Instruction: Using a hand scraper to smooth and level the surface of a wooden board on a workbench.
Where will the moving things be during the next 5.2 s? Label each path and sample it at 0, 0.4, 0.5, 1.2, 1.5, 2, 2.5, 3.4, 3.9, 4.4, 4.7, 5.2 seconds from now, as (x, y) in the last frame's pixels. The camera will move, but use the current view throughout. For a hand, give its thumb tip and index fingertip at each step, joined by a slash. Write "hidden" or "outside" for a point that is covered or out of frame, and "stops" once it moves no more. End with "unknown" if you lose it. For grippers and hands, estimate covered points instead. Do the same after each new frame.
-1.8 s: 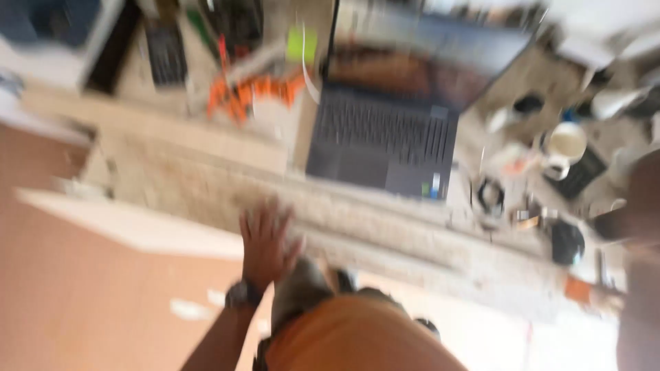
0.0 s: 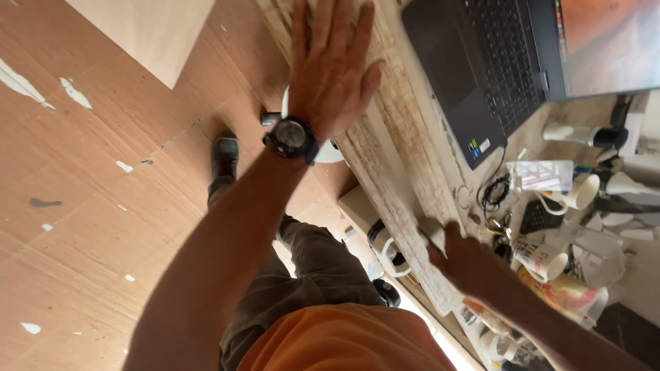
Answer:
hand roller with grey handle: (454, 253) (469, 281) (472, 290) (498, 307) (492, 296) (445, 238) (416, 175) outside outside outside outside outside
long thin wooden strip: (363, 129) (360, 124) (360, 123) (356, 116) (356, 116) (356, 116) (356, 116) (389, 132) (374, 125) (366, 115) (361, 121) (354, 120)
right hand: (431, 254)/(443, 242) (447, 276)/(458, 267) (448, 279)/(459, 269) (474, 297)/(486, 286) (462, 289)/(471, 276) (422, 239)/(439, 226) (400, 174)/(415, 161) (303, 19)/(358, 25) outside outside outside outside

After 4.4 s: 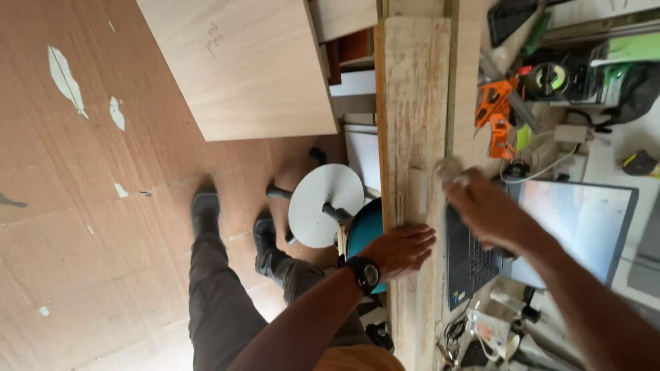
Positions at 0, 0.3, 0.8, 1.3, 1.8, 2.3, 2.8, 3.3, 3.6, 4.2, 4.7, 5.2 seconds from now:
hand roller with grey handle: (472, 204) (464, 224) (469, 234) (467, 214) (465, 238) (454, 296) (442, 318) (443, 332) outside outside outside outside
long thin wooden strip: (416, 273) (420, 283) (422, 286) (423, 288) (424, 294) (425, 288) (428, 280) (428, 291) (424, 302) (425, 331) (449, 352) (446, 347)
left hand: (412, 257)/(432, 249) (425, 260)/(433, 257) (422, 269)/(432, 263) (422, 274)/(435, 269) (421, 265)/(419, 267) (436, 227)/(457, 219) (448, 240)/(449, 221) (442, 285)/(441, 270) (441, 301)/(442, 287) (436, 313)/(447, 308) (455, 340)/(460, 331) (432, 329)/(450, 327)
right hand: (450, 182)/(459, 189) (438, 205)/(456, 213) (434, 216)/(456, 224) (441, 200)/(459, 207) (429, 235)/(451, 239) (429, 281)/(446, 281) (417, 309)/(437, 312) (422, 330)/(439, 329) outside/(436, 366) outside outside outside

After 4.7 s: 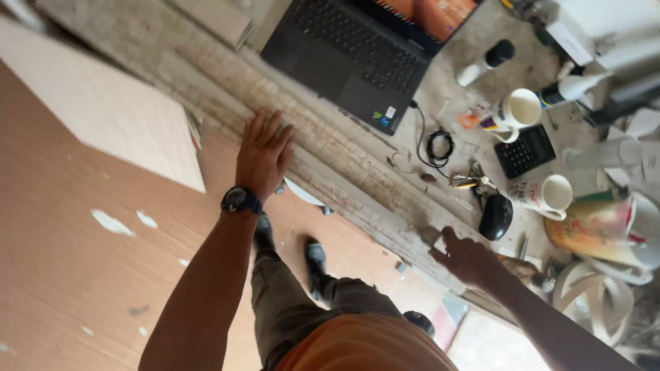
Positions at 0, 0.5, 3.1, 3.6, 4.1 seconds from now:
hand roller with grey handle: (456, 254) (449, 235) (438, 232) stops
long thin wooden strip: (294, 157) (294, 156) (349, 167) stops
left hand: (290, 143)/(291, 132) (275, 155)/(293, 139) unknown
right hand: (432, 253)/(443, 242) (410, 227)/(436, 209) (555, 321)/(555, 312) (554, 316)/(553, 309) (544, 303)/(556, 297)

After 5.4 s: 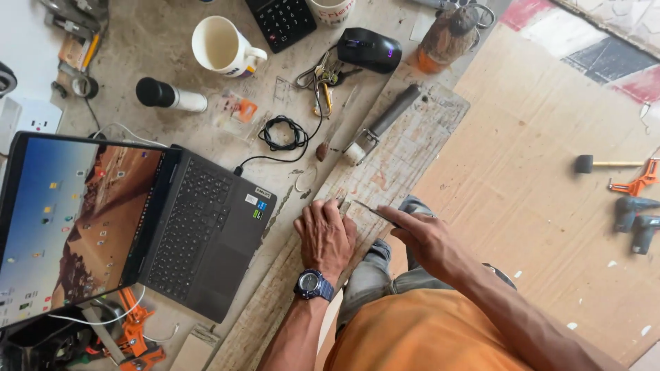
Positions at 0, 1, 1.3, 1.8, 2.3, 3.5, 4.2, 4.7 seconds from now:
long thin wooden strip: (286, 299) (287, 299) (283, 301) (278, 323) (283, 326) (295, 320) (291, 324) (317, 307)
utility knife: (390, 217) (389, 220) (389, 223) (414, 220) (417, 227) (425, 232) (407, 240) (453, 242)
left hand: (346, 219)/(336, 205) (347, 217)/(337, 204) (346, 217)/(336, 205) (347, 232)/(334, 217) (296, 300)/(293, 289) (334, 291)/(342, 275) (332, 290)/(341, 273) (362, 253)/(367, 233)
right hand: (395, 229)/(381, 204) (398, 230)/(370, 203) (400, 232)/(373, 204) (416, 236)/(410, 205) (419, 239)/(419, 232) (407, 226)/(418, 240) (393, 223)/(400, 244) (449, 220)/(440, 222)

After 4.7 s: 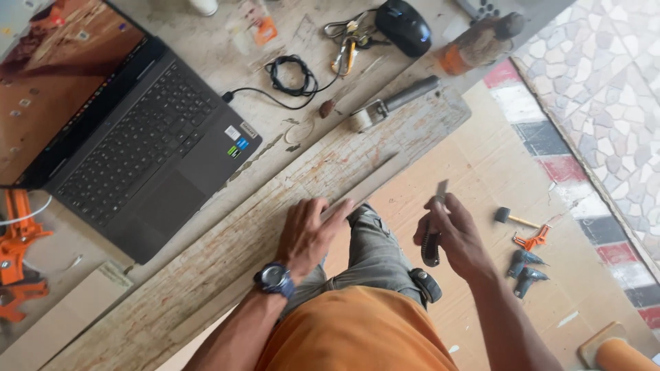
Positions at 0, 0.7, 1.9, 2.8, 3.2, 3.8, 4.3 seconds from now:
long thin wooden strip: (276, 263) (311, 234) (303, 239) (357, 193) (339, 214) (314, 228) (307, 238)
utility knife: (434, 224) (438, 173) (377, 221) (395, 207) (376, 223) (328, 257) (299, 285)
left hand: (337, 219)/(352, 198) (367, 201)/(368, 169) (340, 219)/(346, 187) (364, 203)/(364, 175) (291, 254)/(297, 230) (271, 276)/(267, 252) (247, 299)/(258, 276)
right hand: (435, 203)/(424, 205) (443, 153)/(427, 161) (375, 202)/(362, 216) (391, 189)/(380, 203) (370, 207)/(362, 215) (322, 241)/(315, 252) (292, 268)/(287, 279)

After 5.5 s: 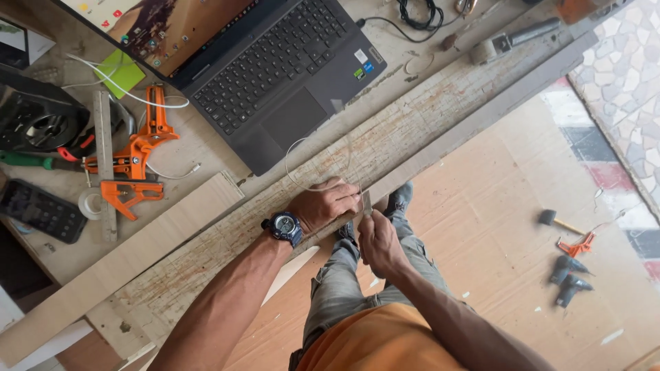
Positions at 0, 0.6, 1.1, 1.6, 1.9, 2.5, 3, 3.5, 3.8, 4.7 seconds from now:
long thin wooden strip: (438, 149) (473, 130) (484, 125) (480, 137) (480, 140) (415, 253) (410, 180) (319, 241) (368, 205) (387, 184)
utility knife: (369, 227) (373, 228) (387, 253) (483, 225) (502, 163) (557, 167) (571, 126) (570, 193) (539, 179) (485, 146)
left hand: (357, 208)/(349, 203) (430, 166)/(462, 147) (447, 171)/(469, 136) (375, 211)/(373, 192) (376, 217)/(375, 195) (524, 241)/(443, 194) (389, 235)/(375, 226) (317, 251)/(315, 233) (433, 173)/(423, 155) (451, 135)/(449, 123)
right hand: (366, 214)/(357, 233) (371, 211)/(365, 232) (376, 253)/(375, 250) (461, 227)/(466, 233) (473, 170)/(466, 142) (564, 200)/(549, 183) (565, 98)/(564, 104) (573, 178)/(553, 181) (542, 183)/(525, 193) (487, 157)/(492, 156)

